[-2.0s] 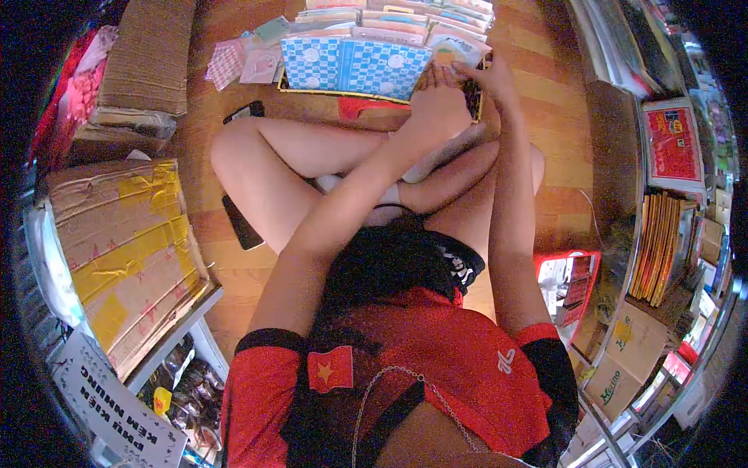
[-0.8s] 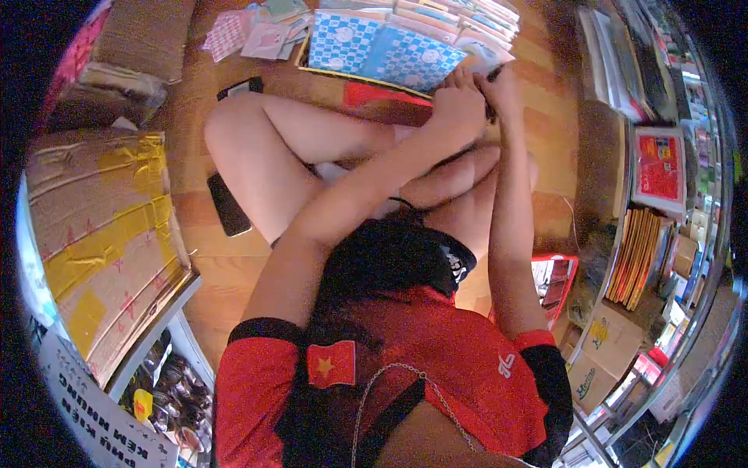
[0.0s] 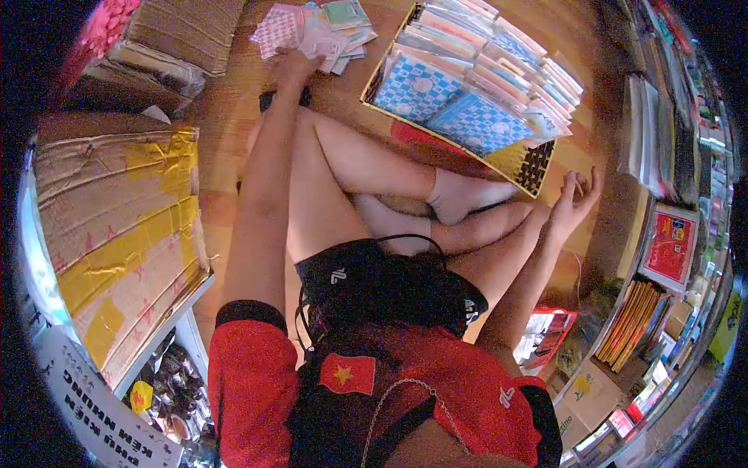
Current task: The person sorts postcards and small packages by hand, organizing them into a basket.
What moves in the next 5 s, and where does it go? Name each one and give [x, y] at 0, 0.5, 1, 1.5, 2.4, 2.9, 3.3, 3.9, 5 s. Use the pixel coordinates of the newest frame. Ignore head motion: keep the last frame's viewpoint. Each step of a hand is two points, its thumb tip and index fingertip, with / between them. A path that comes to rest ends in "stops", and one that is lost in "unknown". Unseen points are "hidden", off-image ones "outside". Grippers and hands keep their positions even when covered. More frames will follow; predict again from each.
pink cartoon card packet: [321, 46] [308, 31] [519, 206] [563, 146] [547, 136] [541, 134] stops
left hand: [320, 61]/[285, 51] [296, 44]/[287, 49] [499, 202]/[491, 178] [578, 134]/[598, 115] [554, 108]/[547, 105] [549, 104]/[543, 103] [553, 109]/[548, 108] [546, 111]/[543, 110] [536, 226]/[539, 213]
right hand: [570, 173]/[594, 168] [567, 187]/[587, 179] [532, 225]/[541, 204] [568, 149]/[569, 154] [548, 136]/[555, 138] [543, 134]/[560, 138] [544, 135]/[559, 138] [538, 138]/[554, 145] [548, 147]/[563, 141]

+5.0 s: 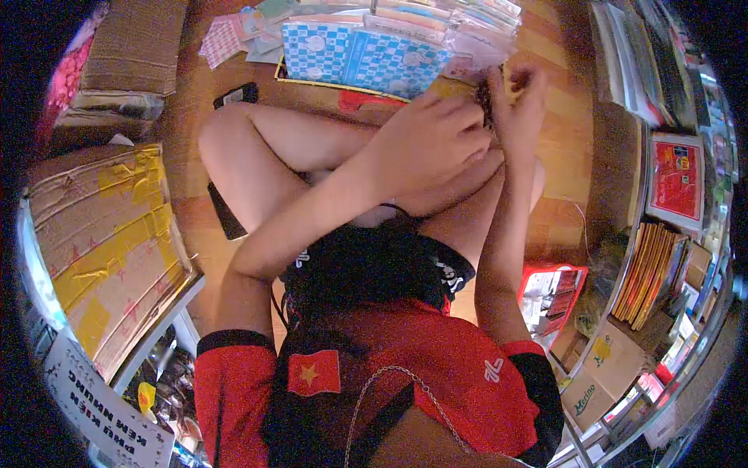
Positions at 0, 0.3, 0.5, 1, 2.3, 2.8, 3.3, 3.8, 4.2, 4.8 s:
mint green card packet: [276, 7] [276, 7] [276, 7] [276, 7] [194, 32] [252, 111] [488, 118] [469, 64] [467, 66] [473, 56]
left hand: [478, 154]/[479, 139] [444, 167]/[447, 153] [405, 146]/[409, 133] [192, 35]/[190, 41] [176, 47]/[175, 42] [217, 49]/[249, 53] [419, 104]/[443, 91] [444, 137]/[461, 118] [441, 138]/[458, 119] [272, 75]/[278, 63]
right hand: [486, 71]/[507, 63] [451, 62]/[448, 61] [453, 63]/[454, 61] [457, 76]/[456, 62] [462, 60]/[463, 57] [409, 118]/[397, 109] [490, 134]/[504, 113] [471, 69]/[492, 61] [471, 69]/[501, 61] [468, 69]/[530, 52]

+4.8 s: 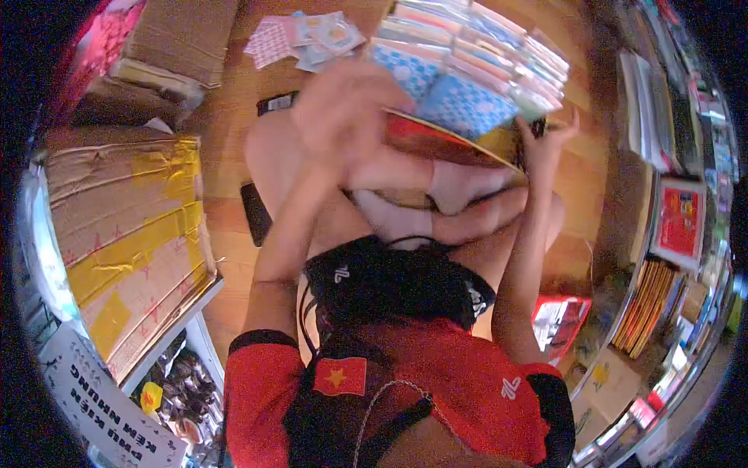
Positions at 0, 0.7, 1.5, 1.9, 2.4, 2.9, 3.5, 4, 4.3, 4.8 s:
white and blue card packet with orange picture: [335, 34] [332, 35] [507, 120] [579, 153] [535, 114] [536, 118] [523, 114] [529, 113] stops
left hand: [383, 103]/[395, 94] [335, 45]/[306, 36] [495, 152]/[464, 118] [504, 200]/[511, 174] [496, 195]/[491, 191] [497, 196]/[491, 190] [497, 195]/[491, 189] [480, 196]/[491, 190] [320, 43]/[318, 38] [305, 42]/[285, 43]
right hand: [518, 116]/[573, 108] [520, 122]/[574, 111] [565, 177]/[576, 152] [588, 160]/[593, 155] [547, 113]/[555, 100] [547, 115]/[554, 100] [523, 114]/[527, 100] [516, 113]/[570, 91] [534, 104]/[564, 98] [535, 108]/[572, 104]

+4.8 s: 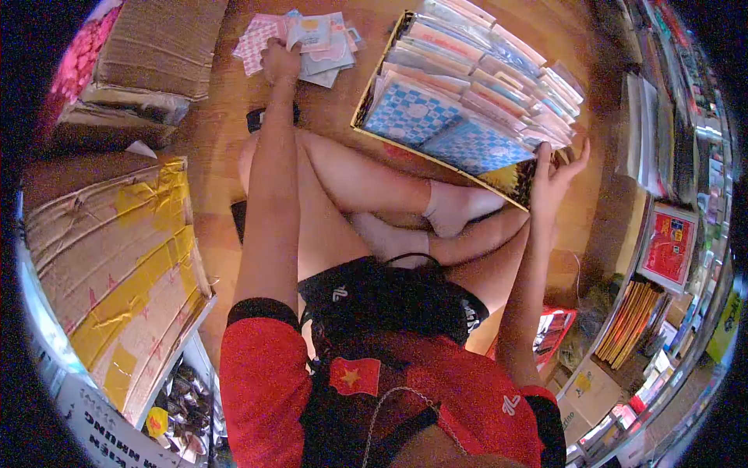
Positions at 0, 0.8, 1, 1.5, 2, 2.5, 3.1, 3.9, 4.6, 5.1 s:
clear packet with small yellow card: [310, 30] [505, 264] [519, 251] [539, 152] [527, 151] [519, 152] [526, 153] [540, 166] stops
light blue packet with pink heart: [332, 46] [332, 46] [332, 46] [332, 46] [332, 46] [332, 46] [332, 46] [332, 46] [319, 47] [382, 80]
left hand: [300, 46]/[278, 45] [477, 270]/[511, 263] [524, 279]/[554, 269] [485, 211]/[505, 196] [485, 207]/[504, 194] [518, 205]/[511, 189] [514, 195]/[495, 189] [373, 108]/[382, 98] [316, 64]/[289, 60] [344, 99]/[320, 66]
right hand: [546, 145]/[582, 142] [515, 265]/[524, 234] [525, 259]/[531, 236] [552, 164]/[553, 160] [535, 163]/[543, 159] [524, 156]/[555, 154] [517, 155]/[545, 146] [525, 155]/[543, 144] [550, 159]/[558, 148] [599, 220]/[602, 200]

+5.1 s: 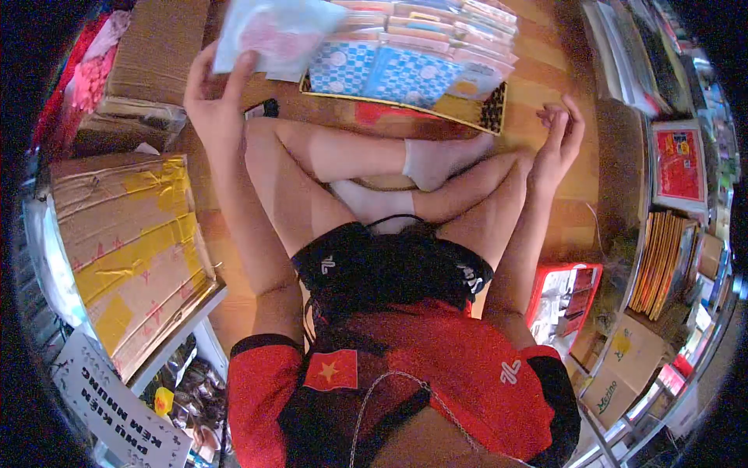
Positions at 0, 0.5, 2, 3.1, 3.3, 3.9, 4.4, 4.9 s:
light blue packet with pink heart: [276, 34] [502, 74] [480, 81] [482, 76] [482, 76] [482, 76] [482, 76] hidden
peach card packet: hidden hidden hidden [291, 43] [291, 43] [275, 38] [382, 128] [490, 80]
left hand: [259, 55]/[242, 42] [485, 66]/[482, 54] [472, 45]/[466, 47] [264, 59]/[240, 59] [249, 64]/[221, 76] [276, 45]/[258, 45] [372, 150]/[358, 121] [452, 155]/[464, 126]
right hand: [562, 113]/[562, 96] [509, 85]/[516, 81] [483, 86]/[497, 81] [486, 91]/[516, 82] [483, 91]/[513, 83] [487, 94]/[516, 85] [459, 154]/[467, 125] [523, 87]/[531, 85]

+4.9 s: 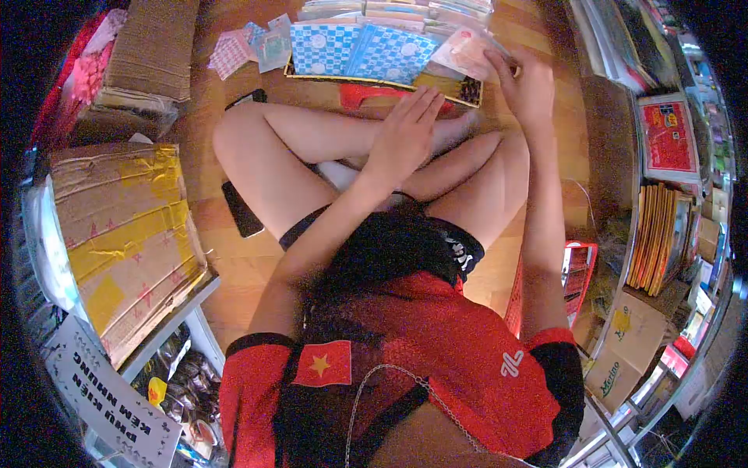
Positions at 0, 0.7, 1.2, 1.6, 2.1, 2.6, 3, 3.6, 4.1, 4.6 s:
peach card packet: [465, 54] [454, 57] [447, 70] [461, 48] [457, 49] [457, 49] [457, 49] hidden hidden hidden
clear packet with teal card: [273, 49] [273, 49] [273, 49] [273, 49] [273, 49] [254, 45] [420, 100] [454, 53] [450, 59] [454, 60]
left hand: [431, 126]/[442, 97] [427, 128]/[440, 99] [450, 113]/[453, 93] [468, 99]/[457, 86] [253, 47]/[243, 56] [256, 61]/[237, 69] [371, 103]/[359, 79] [433, 106]/[433, 100] stops
right hand: [496, 56]/[505, 55] [468, 51]/[467, 43] [464, 66]/[459, 54] [462, 51]/[489, 47] [472, 53]/[493, 49] [501, 62]/[509, 62] [453, 109]/[456, 77] [461, 58]/[463, 50] [461, 66]/[459, 54] [458, 65]/[478, 54]

